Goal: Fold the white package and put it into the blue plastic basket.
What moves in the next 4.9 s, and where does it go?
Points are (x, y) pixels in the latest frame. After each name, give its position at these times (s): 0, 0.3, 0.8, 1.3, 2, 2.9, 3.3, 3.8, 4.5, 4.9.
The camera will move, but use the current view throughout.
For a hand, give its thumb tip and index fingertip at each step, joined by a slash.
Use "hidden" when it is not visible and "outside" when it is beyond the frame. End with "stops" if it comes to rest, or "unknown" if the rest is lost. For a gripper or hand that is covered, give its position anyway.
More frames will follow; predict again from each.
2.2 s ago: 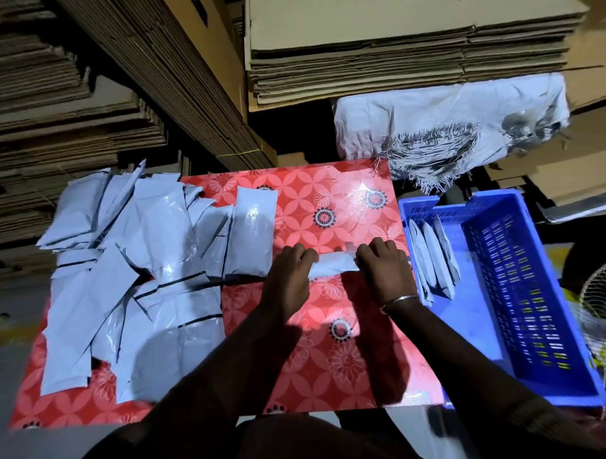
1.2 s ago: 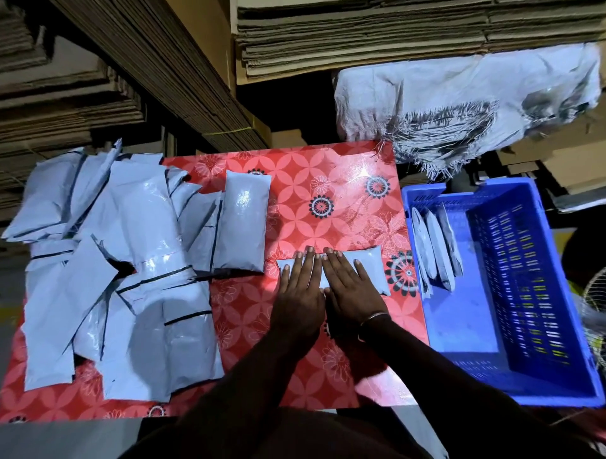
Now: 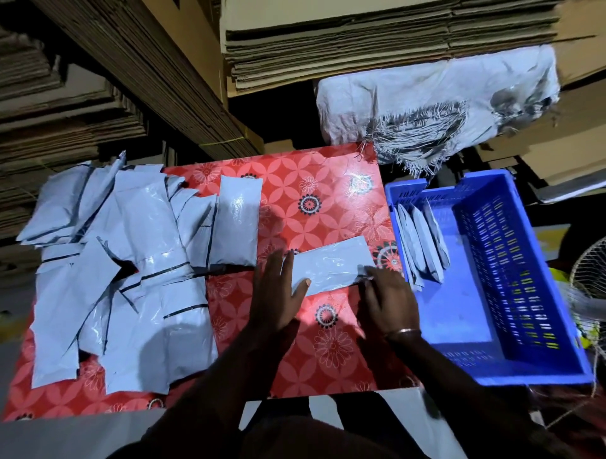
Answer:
white plastic package: (328, 267) (336, 272) (428, 255) (429, 239) (438, 221) hidden hidden hidden (450, 235) (450, 235)
white plastic package: (151, 230) (151, 230) (151, 230) (151, 230) (151, 230) (154, 233) (163, 234) (259, 269) (309, 285) (315, 282)
left hand: (306, 281)/(289, 256) (325, 285)/(311, 259) (448, 281)/(437, 227) (456, 246)/(444, 231) (423, 253)/(427, 241) (140, 288)/(134, 277) (132, 278)/(141, 272) (207, 304)/(218, 301) (300, 292)/(298, 265) (302, 291)/(293, 264)
right hand: (369, 282)/(365, 269) (334, 296)/(342, 280) (459, 257)/(460, 243) (454, 237)/(451, 228) (447, 208)/(436, 204) (165, 276)/(171, 263) (159, 273)/(181, 262) (276, 292)/(290, 262) (333, 270)/(335, 251) (316, 290)/(316, 264)

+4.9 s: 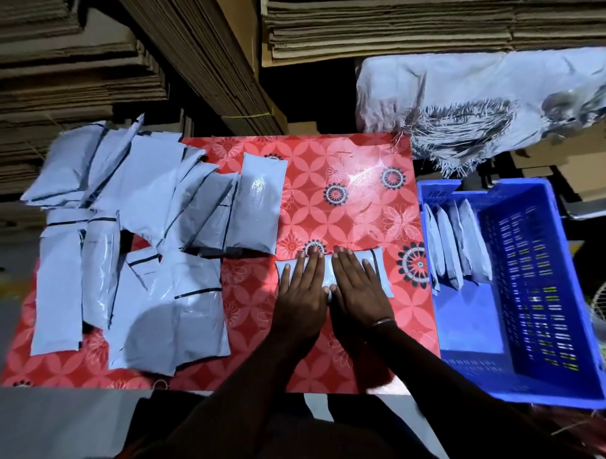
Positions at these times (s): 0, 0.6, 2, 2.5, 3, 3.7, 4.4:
white plastic package: (333, 276) (333, 282) (345, 275) (345, 273) (343, 273) (374, 286) (513, 252)
left hand: (323, 285)/(317, 256) (323, 285)/(320, 254) (334, 279)/(327, 250) (331, 285)/(327, 258) (332, 284)/(326, 253) (373, 283)/(348, 274) (518, 268)/(517, 261)
right hand: (337, 286)/(338, 258) (335, 284)/(336, 254) (351, 277)/(350, 251) (344, 284)/(342, 258) (346, 281)/(347, 250) (390, 300)/(391, 282) (509, 251)/(516, 239)

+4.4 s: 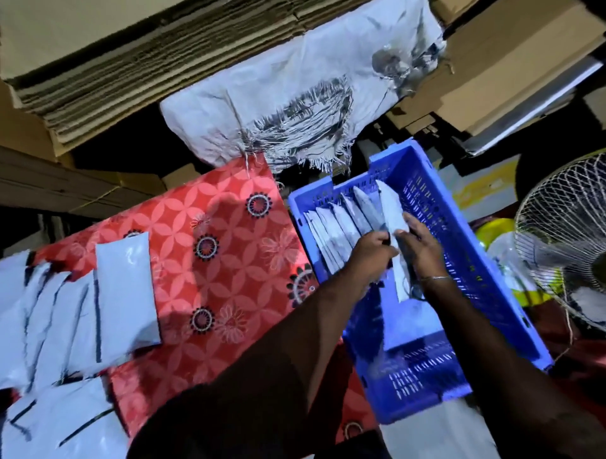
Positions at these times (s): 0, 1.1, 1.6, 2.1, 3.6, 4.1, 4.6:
white plastic package: (395, 238) (393, 225) stops
white package with black stripe: (93, 426) (93, 426) (93, 426) (96, 432) (227, 328) (220, 335) (229, 339)
left hand: (402, 257)/(399, 249) (234, 326)/(239, 313) outside outside (211, 383)/(208, 346) (197, 384)/(191, 349) (209, 369)/(184, 322)
right hand: (395, 236)/(398, 219) (272, 254)/(260, 259) (130, 432)/(128, 417) (93, 453)/(108, 434) (224, 375)/(229, 336) (229, 355)/(230, 312) (230, 325)/(232, 309)

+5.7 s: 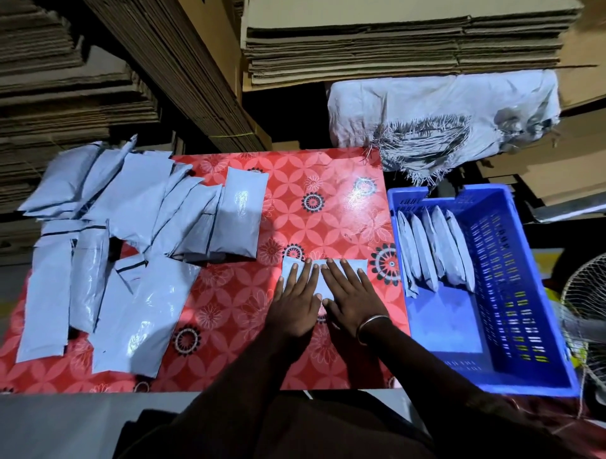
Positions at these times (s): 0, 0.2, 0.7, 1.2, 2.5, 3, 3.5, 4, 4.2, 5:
white package with black stripe: (324, 278) (324, 281) (325, 278) (332, 288) (466, 239) (475, 236) (474, 246) stops
white plastic package: (151, 315) (151, 315) (151, 315) (151, 315) (151, 315) (151, 315) (151, 315) (151, 315) (165, 310) (260, 273)
left hand: (316, 294)/(314, 266) (314, 294)/(309, 265) (307, 299)/(298, 276) (322, 298)/(309, 284) (475, 250)/(465, 246) (456, 243)/(457, 245) (269, 270)/(271, 266) (146, 323)/(117, 294) (149, 316)/(138, 296) (214, 289)/(227, 273)
right hand: (327, 300)/(327, 269) (333, 301)/(341, 266) (379, 308)/(383, 282) (345, 309)/(349, 302) (477, 249)/(471, 242) (480, 242)/(474, 232) (319, 254)/(307, 249) (179, 299)/(180, 293) (171, 297)/(166, 284) (275, 281)/(276, 279)

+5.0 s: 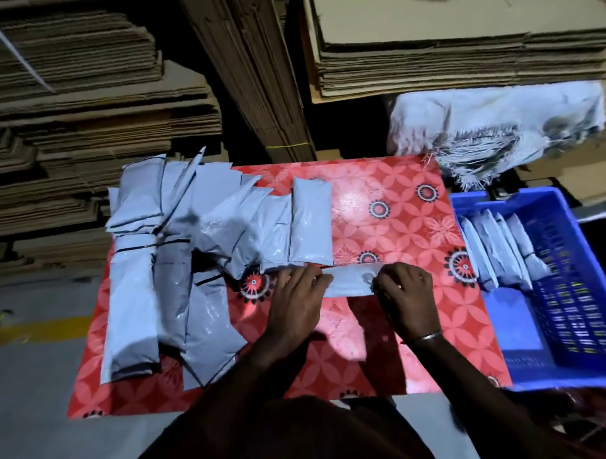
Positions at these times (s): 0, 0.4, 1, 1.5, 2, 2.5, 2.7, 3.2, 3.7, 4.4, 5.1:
white plastic package: (348, 280) (358, 297) (358, 299) (358, 298) (357, 299) (354, 300) (358, 300) (384, 288) (384, 287) (383, 289) (389, 290)
left hand: (316, 298)/(328, 282) (336, 314)/(336, 290) (349, 304)/(343, 277) (353, 303)/(345, 275) (341, 307)/(338, 279) (326, 310)/(319, 280) (336, 314)/(332, 287) (368, 317)/(371, 314) (369, 281)/(364, 257) (368, 283)/(363, 257) (373, 299)/(365, 277)
right hand: (378, 288)/(379, 286) (382, 314)/(380, 295) (354, 305)/(352, 279) (354, 304)/(352, 278) (369, 308)/(382, 273) (390, 306)/(391, 270) (396, 295)/(395, 275) (414, 314)/(416, 303) (377, 285)/(374, 262) (379, 282)/(376, 259) (429, 295)/(428, 278)

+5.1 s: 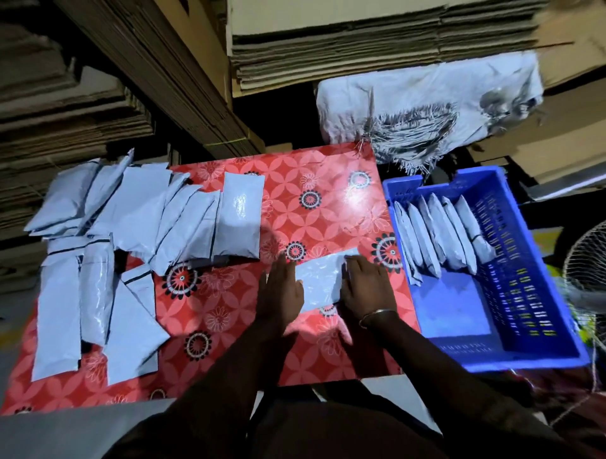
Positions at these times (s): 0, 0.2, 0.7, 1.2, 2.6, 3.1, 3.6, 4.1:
white plastic package: (320, 280) (331, 283) (397, 275) (449, 288) (421, 301) (408, 308) (418, 299) hidden
left hand: (297, 289)/(291, 268) (306, 292)/(295, 276) (389, 289)/(378, 278) (447, 309)/(442, 284) (418, 289)/(399, 295) unknown
right hand: (347, 283)/(350, 265) (349, 297)/(350, 297) (402, 273)/(405, 268) (449, 274)/(452, 266) (413, 310)/(411, 299) (411, 312)/(405, 308) (423, 315)/(424, 320) (345, 241)/(341, 238)

